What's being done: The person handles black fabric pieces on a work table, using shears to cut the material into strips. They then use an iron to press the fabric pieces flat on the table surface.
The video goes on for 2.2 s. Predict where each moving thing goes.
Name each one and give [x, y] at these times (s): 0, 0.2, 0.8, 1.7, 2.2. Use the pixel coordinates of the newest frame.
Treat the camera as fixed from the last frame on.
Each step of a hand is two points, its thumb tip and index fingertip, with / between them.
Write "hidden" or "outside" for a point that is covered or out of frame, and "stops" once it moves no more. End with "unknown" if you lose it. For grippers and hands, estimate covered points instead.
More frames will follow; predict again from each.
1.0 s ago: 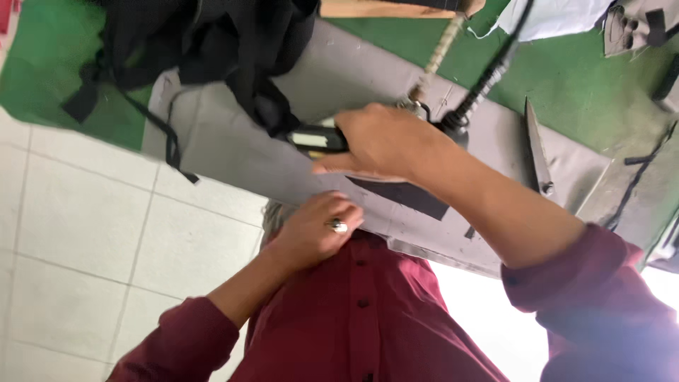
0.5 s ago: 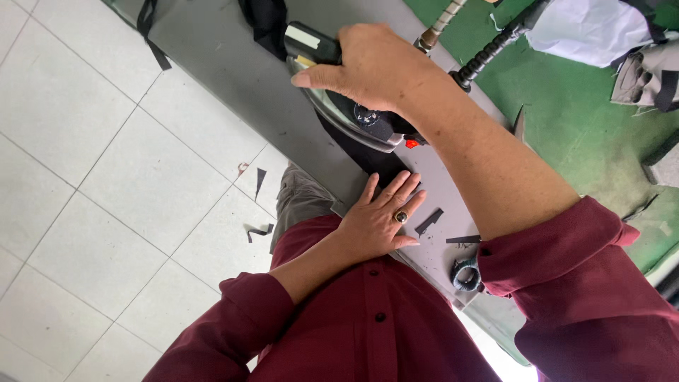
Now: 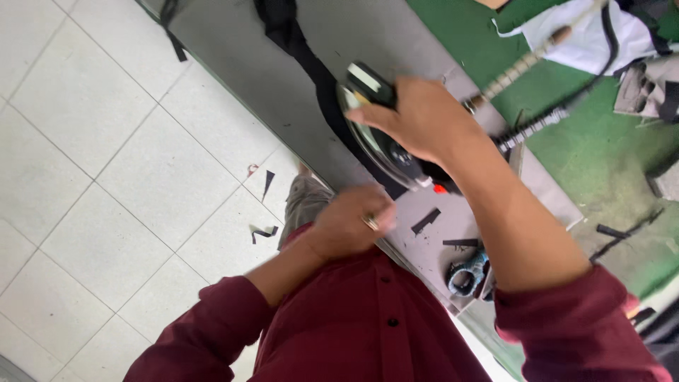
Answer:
steam iron with black handle: [397, 136] [415, 159] [402, 150] [359, 99] [401, 152]
left hand: [394, 221]/[387, 214] [320, 126]/[325, 113] [310, 86]/[317, 48] [404, 226]/[395, 193] [353, 179]/[350, 171]
right hand: [351, 113]/[398, 123] [377, 133]/[421, 140] [367, 139]/[412, 148] [299, 69]/[355, 82] [357, 130]/[401, 141]

